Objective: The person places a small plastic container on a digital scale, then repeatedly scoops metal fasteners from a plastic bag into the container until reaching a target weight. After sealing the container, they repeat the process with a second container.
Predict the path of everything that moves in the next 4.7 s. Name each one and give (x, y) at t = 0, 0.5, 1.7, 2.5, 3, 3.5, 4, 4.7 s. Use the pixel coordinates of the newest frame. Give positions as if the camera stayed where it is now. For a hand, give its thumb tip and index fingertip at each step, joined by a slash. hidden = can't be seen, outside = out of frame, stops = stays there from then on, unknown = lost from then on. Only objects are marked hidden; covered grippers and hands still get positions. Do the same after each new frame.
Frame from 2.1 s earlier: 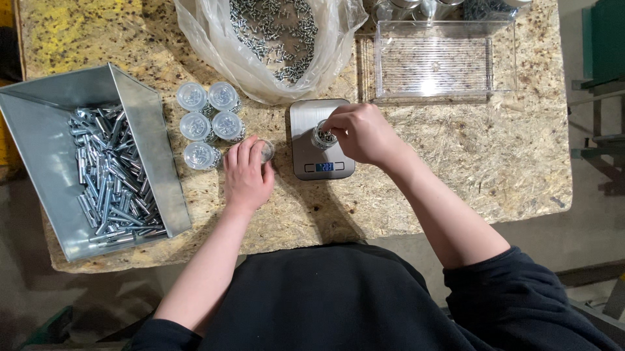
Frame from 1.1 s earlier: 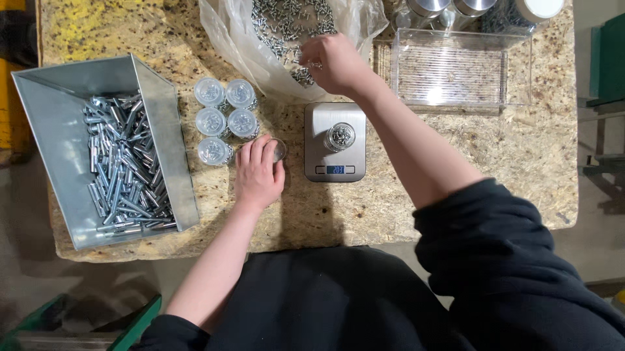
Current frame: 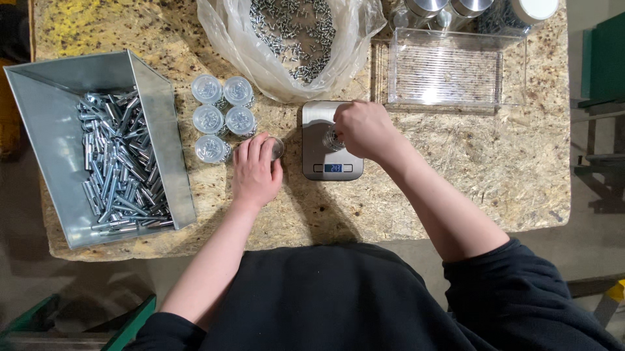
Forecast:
right hand: (344, 136)/(343, 138) (347, 139)/(351, 139) (355, 116)/(356, 112) (359, 137)/(358, 131) (357, 136)/(356, 133) (361, 132)/(364, 130) (362, 132)/(363, 132) (346, 138)/(343, 137)

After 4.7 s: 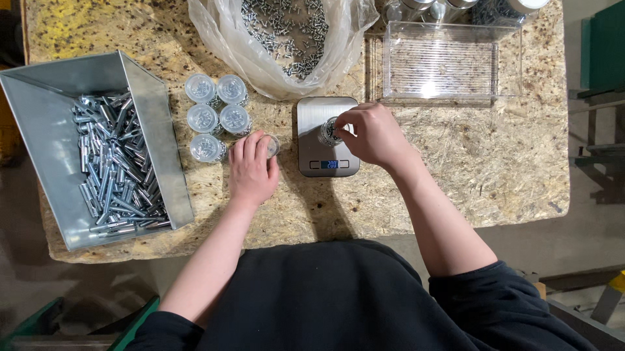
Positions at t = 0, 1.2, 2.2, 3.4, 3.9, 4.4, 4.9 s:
left hand: (273, 158)/(269, 139) (274, 159)/(270, 139) (257, 155)/(264, 137) (271, 159)/(267, 139) stops
right hand: (340, 133)/(337, 132) (374, 142)/(368, 135) (303, 59)/(299, 74) (335, 91)/(334, 94) (335, 130)/(333, 129) (346, 126)/(341, 124) (377, 142)/(373, 133)

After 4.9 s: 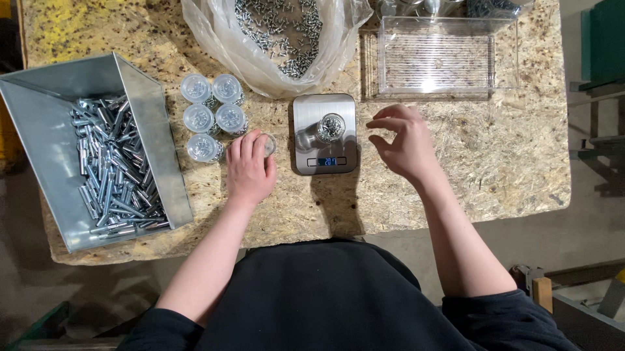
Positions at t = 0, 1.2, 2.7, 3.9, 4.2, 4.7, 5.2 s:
small clear plastic container of screws: (330, 129) (330, 129) (310, 192) (292, 209) (285, 208) (278, 196) (244, 164)
round translucent plastic lid: (266, 145) (269, 151) (308, 195) (290, 207) (284, 206) (277, 193) (243, 159)
left hand: (270, 158)/(266, 137) (276, 160)/(266, 138) (315, 211)/(315, 173) (283, 189)/(286, 201) (270, 189)/(280, 196) (256, 181)/(270, 180) (244, 177)/(234, 150)
right hand: (373, 139)/(368, 130) (353, 152)/(360, 122) (305, 214)/(301, 176) (283, 202)/(275, 198) (280, 199)/(269, 195) (273, 188)/(266, 187) (240, 181)/(238, 150)

